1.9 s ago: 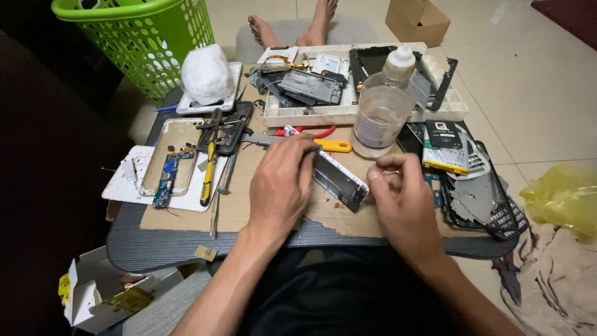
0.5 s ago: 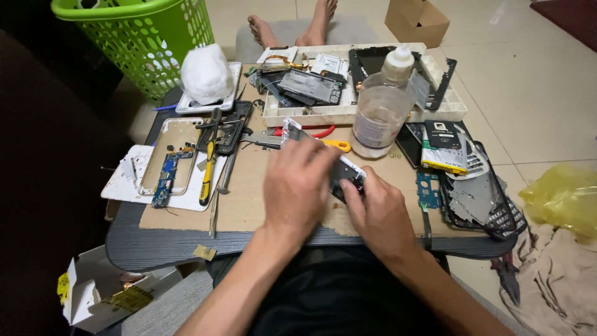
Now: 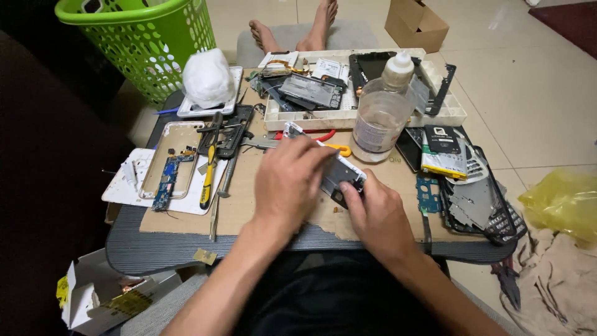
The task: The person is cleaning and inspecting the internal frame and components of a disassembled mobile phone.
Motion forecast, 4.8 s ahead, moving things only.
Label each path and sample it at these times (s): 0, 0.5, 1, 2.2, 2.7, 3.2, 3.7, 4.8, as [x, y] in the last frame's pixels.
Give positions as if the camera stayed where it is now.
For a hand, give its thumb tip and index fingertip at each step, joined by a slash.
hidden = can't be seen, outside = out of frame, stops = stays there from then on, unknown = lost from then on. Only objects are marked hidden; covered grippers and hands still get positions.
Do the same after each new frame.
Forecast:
left hand: [321, 160]/[334, 151] [311, 166]/[316, 162] [317, 193]/[331, 169] [323, 186]/[331, 167] [311, 177]/[313, 153] [327, 185]/[316, 160] [332, 193]/[328, 162] [337, 176]/[339, 157]
right hand: [344, 184]/[350, 189] [352, 179]/[358, 154] [355, 176]/[359, 152] [356, 174]/[359, 153] stops

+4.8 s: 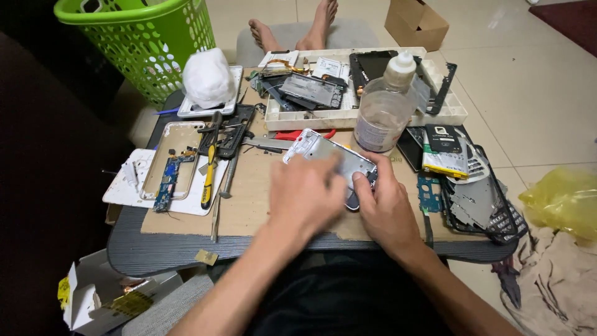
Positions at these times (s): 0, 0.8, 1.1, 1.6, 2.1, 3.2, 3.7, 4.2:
left hand: [340, 176]/[341, 158] [345, 181]/[349, 158] [328, 173]/[333, 152] [337, 179]/[339, 169] [351, 186]/[349, 165] [321, 180]/[317, 164] [345, 194]/[344, 173] [336, 186]/[328, 166]

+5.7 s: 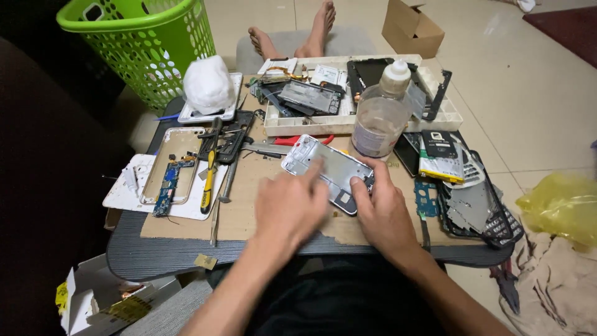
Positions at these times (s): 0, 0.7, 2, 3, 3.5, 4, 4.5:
left hand: [319, 186]/[321, 163] [342, 202]/[340, 175] [337, 185]/[338, 161] [315, 177]/[314, 149] [306, 185]/[305, 161] [324, 188]/[319, 156] [309, 188]/[313, 159]

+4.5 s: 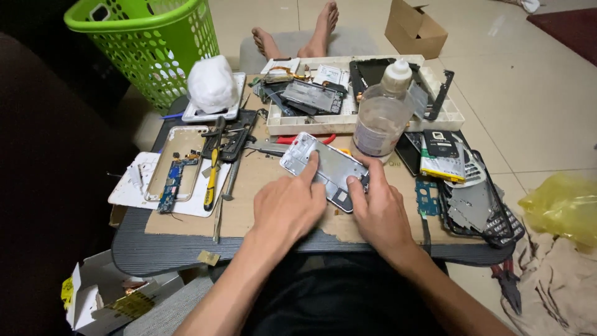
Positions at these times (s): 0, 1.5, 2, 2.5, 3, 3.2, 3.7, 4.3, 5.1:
left hand: [310, 186]/[314, 158] [341, 201]/[336, 180] [312, 183]/[311, 160] [339, 199]/[340, 176] [324, 187]/[329, 172] [310, 183]/[314, 162] [330, 196]/[333, 178] [329, 194]/[329, 171] [339, 190]/[339, 170]

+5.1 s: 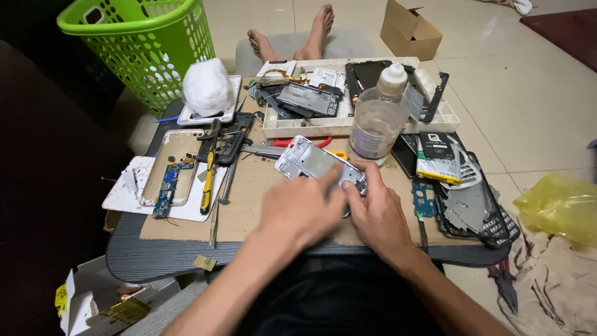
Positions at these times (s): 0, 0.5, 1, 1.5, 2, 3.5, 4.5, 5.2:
left hand: [337, 194]/[337, 173] [336, 198]/[337, 177] [310, 189]/[314, 169] [308, 195]/[311, 168] [321, 203]/[320, 178] [317, 189]/[308, 155] [313, 173]/[316, 170] [303, 175]/[299, 178]

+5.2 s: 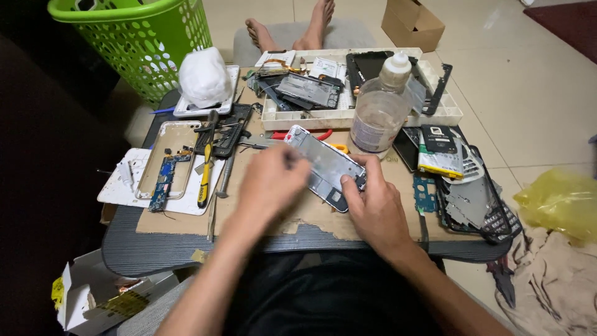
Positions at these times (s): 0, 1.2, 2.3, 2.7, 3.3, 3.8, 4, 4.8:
left hand: [304, 167]/[299, 171] [290, 166]/[288, 169] [288, 166]/[290, 166] [285, 164]/[291, 164] [284, 163]/[290, 163] [283, 159]/[284, 157] stops

